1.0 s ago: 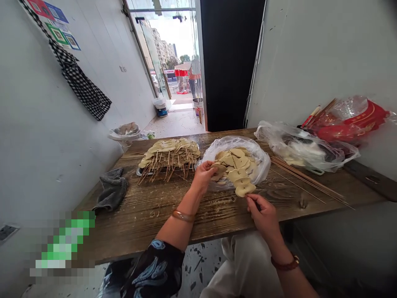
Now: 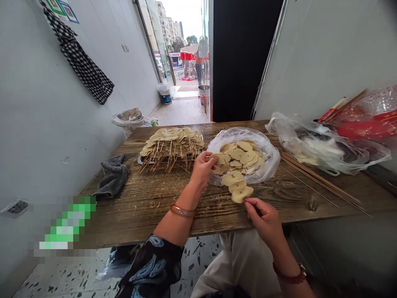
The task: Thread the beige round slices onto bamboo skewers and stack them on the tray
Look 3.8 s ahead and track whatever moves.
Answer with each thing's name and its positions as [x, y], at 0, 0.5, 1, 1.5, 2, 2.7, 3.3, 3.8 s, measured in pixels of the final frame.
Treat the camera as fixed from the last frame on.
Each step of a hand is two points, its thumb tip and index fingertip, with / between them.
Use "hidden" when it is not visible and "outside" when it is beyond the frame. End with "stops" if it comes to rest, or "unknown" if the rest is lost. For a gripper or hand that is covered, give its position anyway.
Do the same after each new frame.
beige round slice: [219, 159] [219, 156] [218, 156] [222, 157] [222, 158] [222, 160] [223, 160] [231, 164]
left hand: [220, 158]/[214, 157] [217, 156]/[213, 153] [219, 158]/[216, 156] [223, 159]/[220, 158] [220, 157]/[216, 157] [224, 160]/[220, 159] [224, 160]/[221, 161] [231, 167]/[228, 165]

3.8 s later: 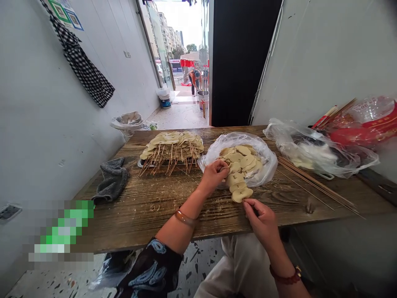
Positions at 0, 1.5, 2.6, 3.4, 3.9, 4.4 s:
bamboo skewer loaded with beige slices: [238, 187] [234, 186] [240, 183] [238, 166] [176, 132] [177, 141]
beige round slice: [231, 167] [226, 170] [229, 168] [228, 158] [169, 127] [173, 137]
left hand: [231, 170]/[228, 169] [231, 169]/[228, 168] [230, 167]/[231, 171] [219, 163]/[226, 167] [228, 170]/[230, 173] [229, 171]/[229, 174]
right hand: [246, 203]/[241, 204] [244, 205]/[238, 205] [247, 203]/[243, 200] [245, 184]/[244, 184] [182, 142]/[187, 145] [188, 145]/[194, 153]

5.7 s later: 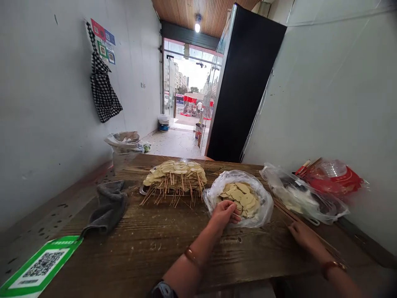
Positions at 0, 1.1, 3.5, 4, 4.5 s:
bamboo skewer: [294, 220] [251, 219] [268, 221] [266, 226] [261, 226]
left hand: [238, 202]/[236, 207] [236, 202]/[235, 206] [249, 200]/[249, 198] [239, 203]/[237, 195] [232, 206]/[233, 196]
right hand: [288, 226]/[291, 233] [253, 235]/[252, 235] [269, 236]/[263, 232] [266, 238]/[263, 234] [262, 238]/[260, 234]

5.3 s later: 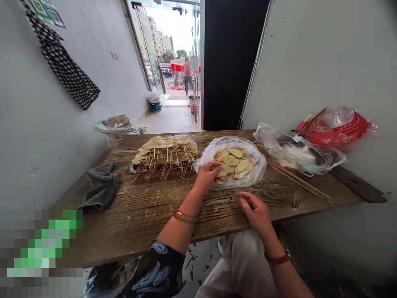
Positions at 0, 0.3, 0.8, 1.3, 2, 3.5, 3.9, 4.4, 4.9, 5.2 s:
beige round slice: [223, 170] [221, 168] [222, 168] [222, 167] [223, 166] [226, 169] [229, 170] [231, 172] [236, 176] [234, 175]
left hand: [224, 167]/[222, 166] [222, 165]/[220, 166] [225, 167]/[221, 164] [224, 167]/[221, 165] [224, 168]/[222, 166] [227, 168]/[223, 170] [229, 170]/[226, 170] [228, 172]/[227, 174] [232, 168]/[234, 172] [236, 174]/[232, 180]

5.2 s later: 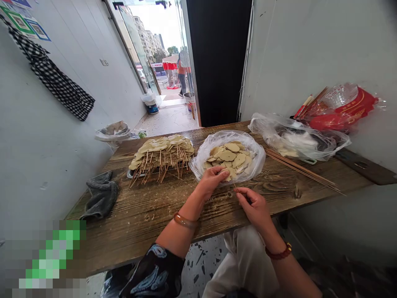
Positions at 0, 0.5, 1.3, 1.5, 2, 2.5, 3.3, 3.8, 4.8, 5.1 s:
bamboo skewer: [234, 184] [232, 183] [239, 178] [239, 178] [240, 178] [232, 184] [229, 186] stops
beige round slice: [229, 172] [228, 170] [239, 176] [239, 176] [239, 176] [231, 181] [229, 185] stops
beige round slice: hidden hidden hidden hidden [225, 153] [218, 160] [215, 160] [219, 162] stops
left hand: [230, 171]/[228, 177] [230, 169]/[227, 175] [224, 160]/[228, 157] [225, 159]/[229, 158] [226, 149]/[224, 152] [218, 160]/[214, 159] [216, 162]/[213, 162] [220, 166]/[218, 164] [216, 163]/[213, 164] [215, 163]/[212, 164]

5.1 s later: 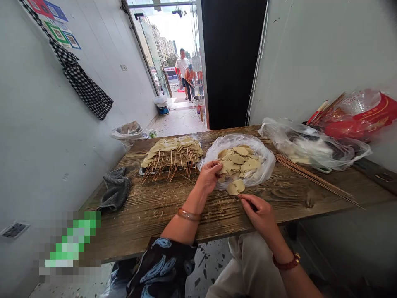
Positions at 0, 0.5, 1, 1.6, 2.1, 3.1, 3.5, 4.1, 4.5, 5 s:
beige round slice: [226, 167] [230, 169] [231, 167] [239, 174] [235, 174] [233, 177] [230, 174] [226, 172] [230, 174] [236, 175]
left hand: [224, 165]/[221, 165] [227, 166]/[224, 167] [229, 167]/[225, 167] [238, 175]/[234, 174] [239, 178]/[234, 174] [236, 178]/[239, 178] [235, 176]/[235, 175] [230, 170]/[234, 172] [235, 173]/[238, 175] [239, 174]/[241, 175]

